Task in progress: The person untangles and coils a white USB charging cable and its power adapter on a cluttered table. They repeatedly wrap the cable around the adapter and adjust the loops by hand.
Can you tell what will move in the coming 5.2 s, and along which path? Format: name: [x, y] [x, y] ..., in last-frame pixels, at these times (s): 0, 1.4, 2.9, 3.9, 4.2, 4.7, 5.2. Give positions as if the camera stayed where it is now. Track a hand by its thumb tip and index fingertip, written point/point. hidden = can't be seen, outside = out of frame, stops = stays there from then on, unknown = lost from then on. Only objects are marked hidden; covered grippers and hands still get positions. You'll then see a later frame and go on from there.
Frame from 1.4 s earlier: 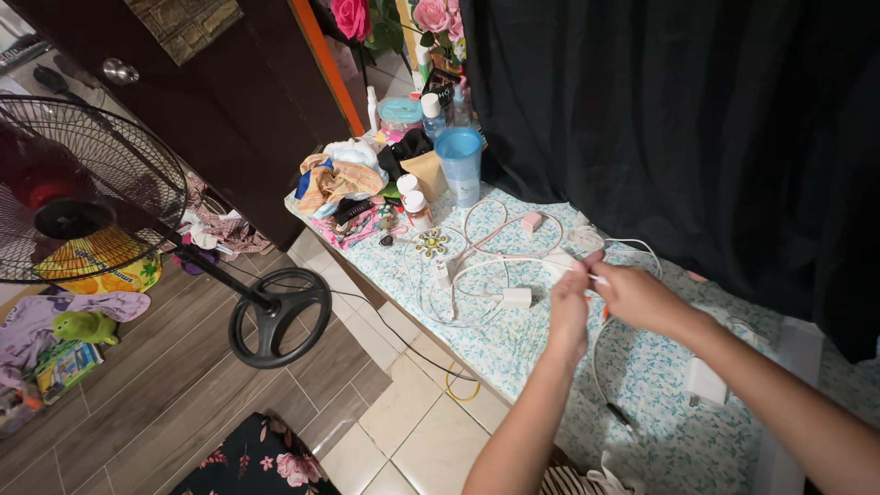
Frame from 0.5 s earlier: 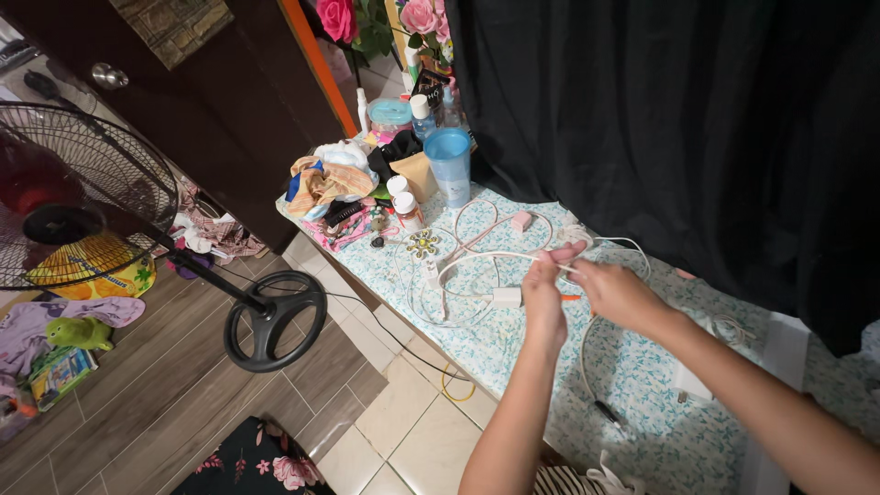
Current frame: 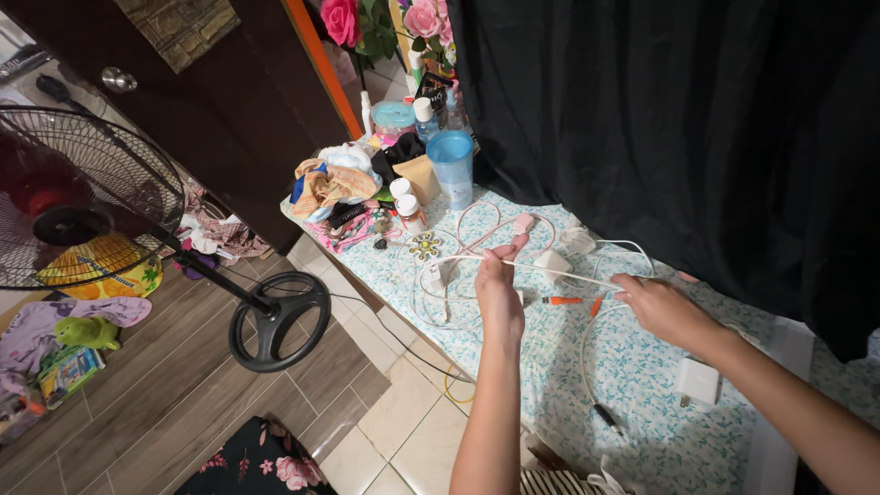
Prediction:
white USB cable with black plug: [550, 271] [562, 254] [549, 272] [553, 267] [547, 261] [534, 256] [517, 252]
small white wipe: hidden [617, 284] hidden [677, 227] [582, 246] [558, 240] [535, 254]
left hand: [485, 250]/[511, 251] [573, 254]/[587, 255] [495, 253]/[507, 253] [485, 249]/[497, 250] [516, 249]/[531, 247] [519, 252]/[536, 249] [525, 256]/[534, 243]
right hand: [621, 297]/[618, 280] [597, 293]/[601, 274] [601, 295]/[585, 273] [658, 235]/[652, 228] [583, 252]/[557, 240] [555, 232]/[553, 226] [537, 259]/[539, 257]

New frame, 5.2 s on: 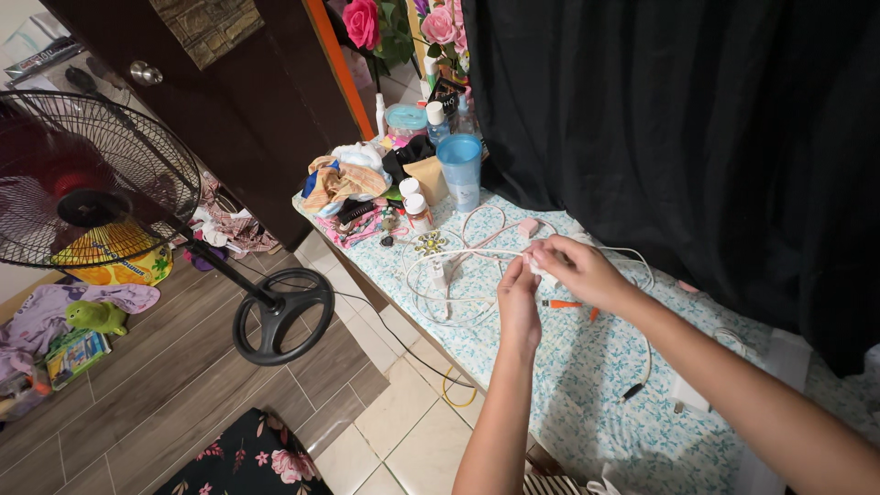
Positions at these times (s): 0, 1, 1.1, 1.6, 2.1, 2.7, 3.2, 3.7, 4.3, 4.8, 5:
white USB cable with black plug: [520, 254] [531, 260] [531, 261] [540, 268] [562, 254] [538, 273] [531, 253] [532, 278] [557, 262] [567, 281] [559, 279]
small white wipe: [538, 257] hidden hidden [606, 284] [598, 272] [605, 293] [564, 274] [599, 301] hidden hidden hidden
left hand: [527, 259]/[537, 247] [523, 253]/[533, 250] [520, 254]/[531, 249] [484, 249]/[492, 239] [578, 265]/[589, 261] [504, 254]/[515, 254] [546, 256]/[558, 256] [484, 255]/[493, 253] [579, 269]/[598, 268] [528, 252]/[542, 252] [518, 255]/[532, 257]
right hand: [539, 262]/[541, 260] [566, 281]/[574, 278] [572, 284]/[580, 282] [614, 286]/[616, 287] [590, 273]/[587, 265] [602, 294]/[604, 297] [571, 281]/[568, 280] [597, 306]/[598, 312] [603, 279]/[590, 286] [602, 300]/[606, 322] [610, 310]/[612, 335]

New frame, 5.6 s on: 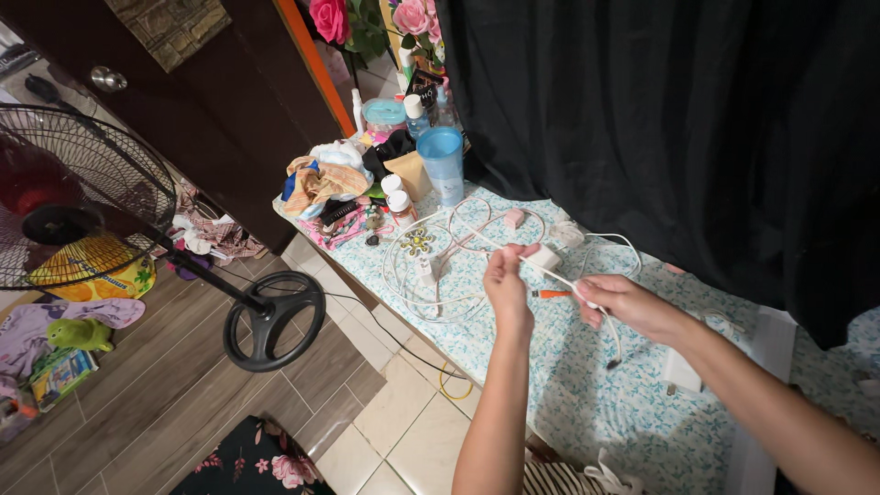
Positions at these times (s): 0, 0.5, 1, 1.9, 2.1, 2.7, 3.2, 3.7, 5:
white USB cable with black plug: [539, 268] [521, 277] [519, 278] [525, 241] [528, 234] [541, 250] [548, 257] [530, 239] [542, 266]
left hand: [508, 248]/[522, 252] [474, 252]/[487, 252] [469, 253]/[479, 254] [533, 244]/[548, 248] [536, 237]/[551, 242] [499, 214]/[509, 216] [501, 229]/[512, 229] [537, 238]/[551, 243] [476, 229]/[481, 221]
right hand: [579, 286]/[590, 311] [597, 300]/[596, 327] [610, 303]/[607, 329] [546, 253]/[540, 275] [556, 254]/[555, 273] [603, 292]/[604, 316] [644, 281]/[631, 299] [550, 251]/[551, 274] [613, 308]/[619, 316]

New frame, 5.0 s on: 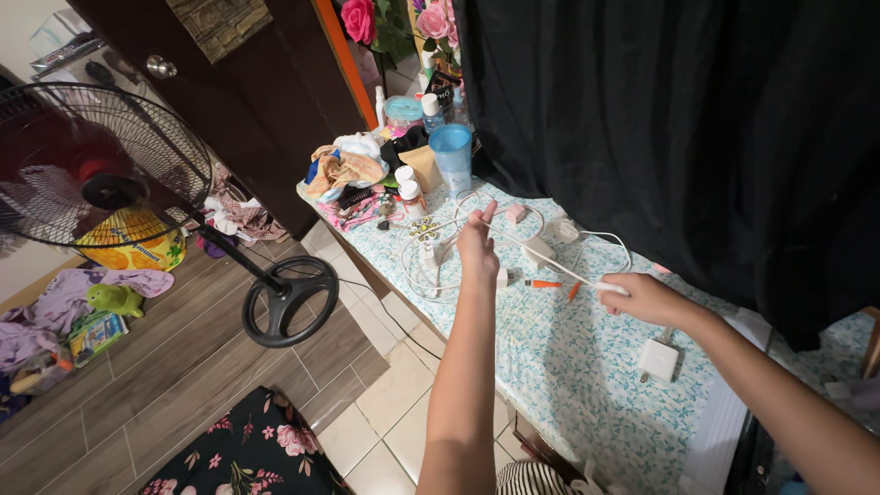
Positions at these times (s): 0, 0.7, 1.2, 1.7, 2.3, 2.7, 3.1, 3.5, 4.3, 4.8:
white USB cable with black plug: [536, 254] [543, 233] [549, 273] [551, 273] [553, 178] [577, 193] [562, 214] [566, 221] [559, 233] [560, 218]
small white wipe: [612, 289] [557, 256] [557, 245] [556, 235] [603, 208] [638, 198] [581, 256] [580, 278] [576, 248] hidden
left hand: [477, 216]/[482, 210] [543, 239]/[558, 234] [544, 284]/[542, 284] [537, 338]/[542, 330] [487, 320]/[492, 314] [536, 265]/[525, 260] [558, 246]/[555, 236] [528, 250]/[541, 246] [556, 286]/[564, 289] [548, 258]/[557, 254]
right hand: [601, 298]/[606, 307] [550, 255]/[547, 271] [547, 247]/[545, 250] [544, 220]/[536, 222] [590, 190]/[582, 192] [633, 194]/[638, 189] [570, 259]/[569, 270] [571, 277]/[567, 290] [563, 221]/[561, 233] [555, 249]/[537, 234]

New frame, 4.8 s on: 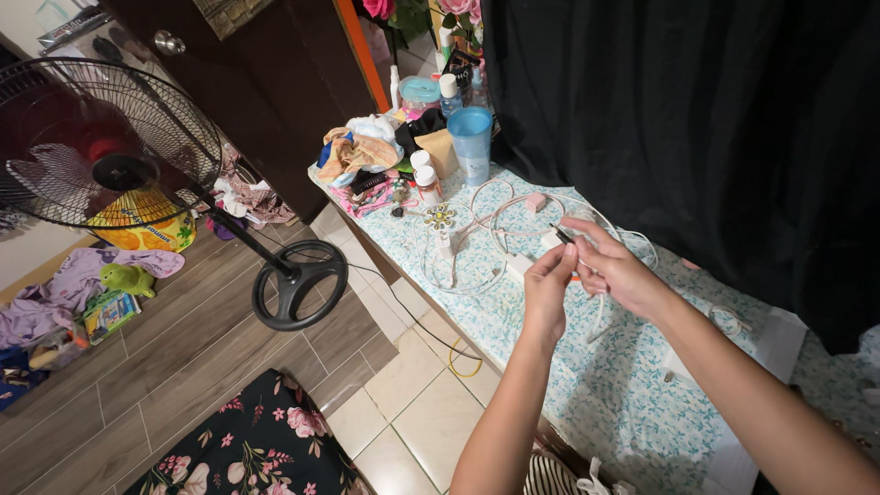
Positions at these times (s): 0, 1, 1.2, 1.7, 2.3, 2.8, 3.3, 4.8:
white USB cable with black plug: [584, 209] [596, 211] [595, 211] [596, 214] [538, 256] [554, 227] [558, 212] [565, 216]
small white wipe: hidden hidden hidden [576, 278] [565, 272] [576, 242] [576, 271] [598, 237]
left hand: [570, 251]/[580, 247] [559, 258]/[567, 261] [548, 246]/[555, 251] [544, 249]/[559, 250] [515, 230]/[527, 232] [551, 235]/[565, 231] [516, 216]/[529, 214] [543, 200]/[564, 200]
right hand: [580, 241]/[559, 225] [567, 258]/[549, 243] [564, 268]/[550, 246] [570, 282]/[560, 258] [555, 280]/[545, 248] [565, 249]/[570, 212] [569, 275]/[566, 227] [587, 243]/[584, 223]

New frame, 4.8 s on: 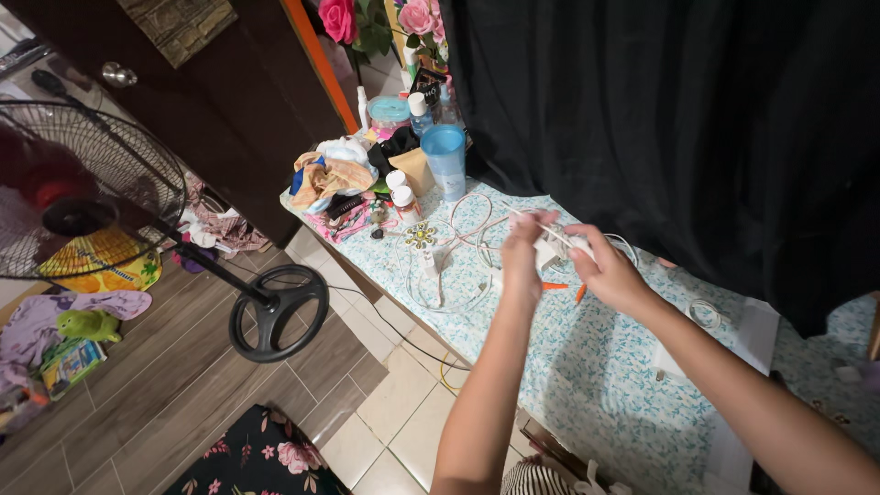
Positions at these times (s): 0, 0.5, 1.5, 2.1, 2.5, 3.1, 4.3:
white USB cable with black plug: [547, 230] [522, 210] [542, 213] [544, 215] [530, 229] [525, 197] [510, 168]
left hand: [525, 215]/[545, 214] [531, 215]/[542, 214] [521, 186]/[531, 185] [538, 204]/[548, 204] [513, 187]/[521, 187] [550, 205]/[562, 205] [530, 173]/[539, 171]
right hand: [571, 254]/[566, 234] [557, 255]/[557, 257] [571, 252]/[571, 262] [567, 237]/[562, 248] [558, 257]/[561, 269] [565, 216]/[554, 229] [567, 252]/[563, 258]

